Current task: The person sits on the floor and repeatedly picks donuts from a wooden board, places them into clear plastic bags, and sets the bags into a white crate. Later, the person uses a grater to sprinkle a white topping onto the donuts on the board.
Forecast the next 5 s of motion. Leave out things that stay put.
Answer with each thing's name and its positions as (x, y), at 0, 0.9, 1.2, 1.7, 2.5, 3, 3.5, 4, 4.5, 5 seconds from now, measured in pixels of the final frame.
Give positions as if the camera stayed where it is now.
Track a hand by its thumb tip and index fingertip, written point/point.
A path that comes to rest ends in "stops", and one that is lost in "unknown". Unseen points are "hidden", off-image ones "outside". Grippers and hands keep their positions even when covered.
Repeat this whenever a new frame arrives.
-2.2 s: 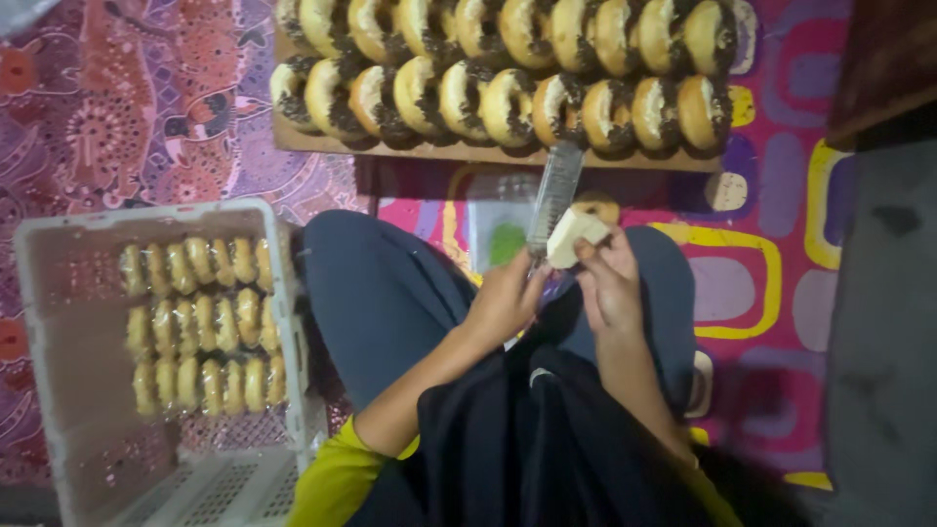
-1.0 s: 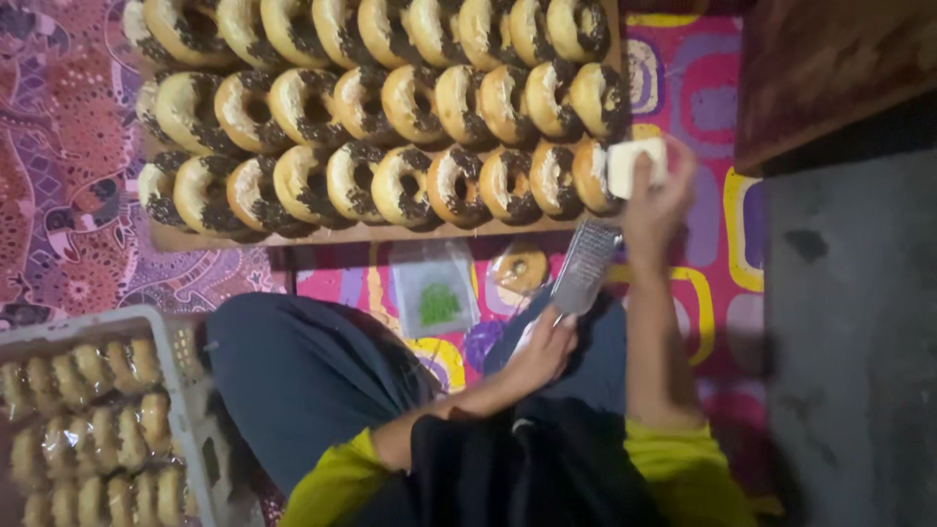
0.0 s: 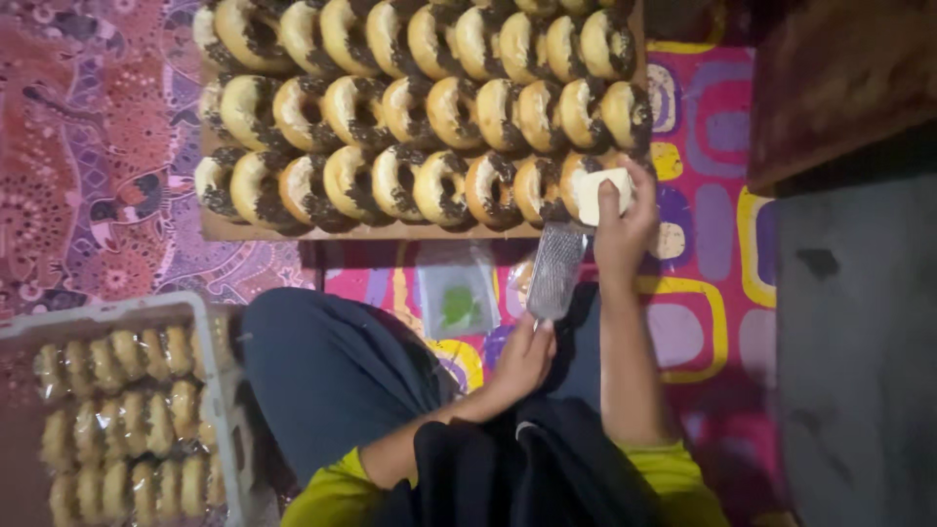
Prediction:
metal hand grater: (555, 272) (482, 213) (451, 207) (413, 190) (370, 208) (327, 205) (292, 201) (251, 186) (229, 269) (513, 199)
pale cheese block: (603, 195) (497, 184) (471, 182) (426, 153) (360, 139) (314, 143) (271, 150) (329, 135) (395, 117) (640, 165)
left hand: (549, 307)/(556, 303) (492, 257)/(495, 257) (462, 258)/(465, 258) (426, 249)/(429, 234) (380, 254)/(386, 245) (341, 257)/(345, 241) (312, 245)/(315, 250) (272, 224)/(278, 229) (255, 319)/(262, 318) (515, 249)/(521, 237)
right hand: (602, 175)/(618, 151) (492, 170)/(506, 154) (470, 173)/(483, 155) (423, 146)/(435, 132) (353, 128)/(367, 116) (305, 131)/(320, 118) (264, 133)/(277, 121) (231, 119)/(245, 113) (412, 90)/(386, 111) (663, 157)/(644, 154)

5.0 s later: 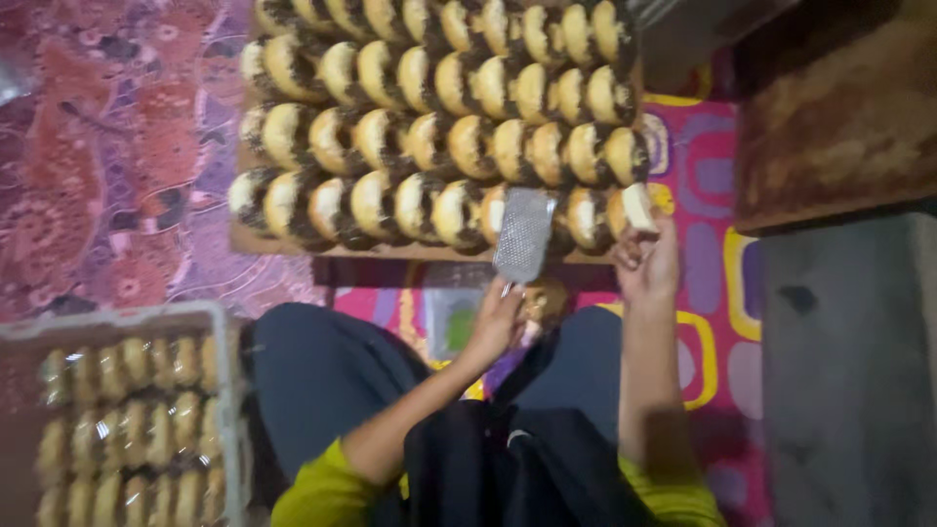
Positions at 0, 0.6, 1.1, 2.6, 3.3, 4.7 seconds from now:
metal hand grater: (523, 237) (605, 191) (582, 183) (476, 183) (413, 176) (319, 169)
pale cheese block: (638, 209) (619, 143) (593, 142) (481, 145) (417, 127) (312, 124)
left hand: (524, 284)/(530, 273) (611, 229)/(611, 236) (583, 217)/(586, 222) (490, 218)/(492, 218) (424, 208)/(428, 209) (335, 209)/(338, 199)
right hand: (659, 203)/(641, 199) (630, 134)/(634, 129) (601, 127)/(603, 123) (484, 124)/(486, 123) (416, 112)/(421, 114) (308, 109)/(319, 110)

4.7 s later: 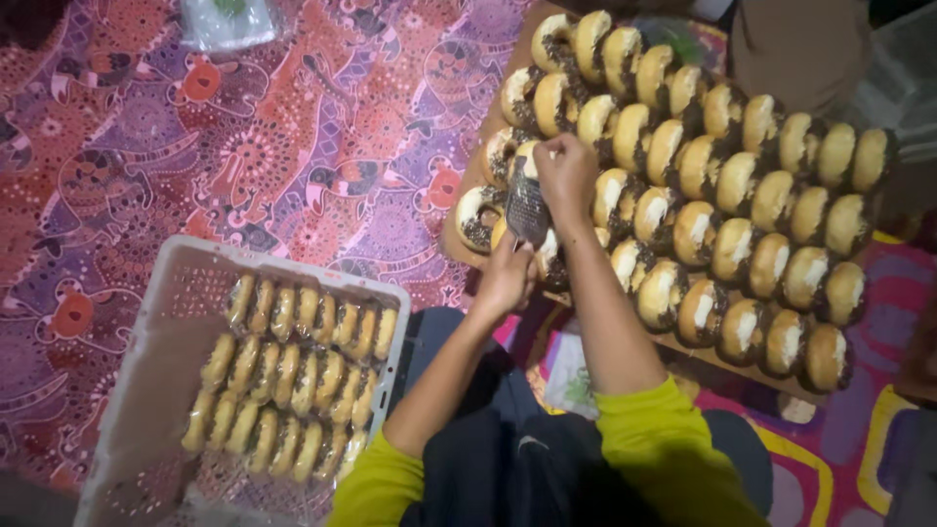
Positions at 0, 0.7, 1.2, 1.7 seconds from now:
metal hand grater: (527, 205) (463, 213) (482, 243) (846, 249)
pale cheese block: (536, 161) (667, 228) (770, 281) (884, 244)
left hand: (527, 246)/(532, 237) (456, 256)/(457, 257) (480, 312)/(481, 309) (832, 286)/(832, 286)
right hand: (541, 148)/(548, 151) (518, 122)/(520, 132) (793, 276)/(769, 287) (908, 241)/(902, 238)

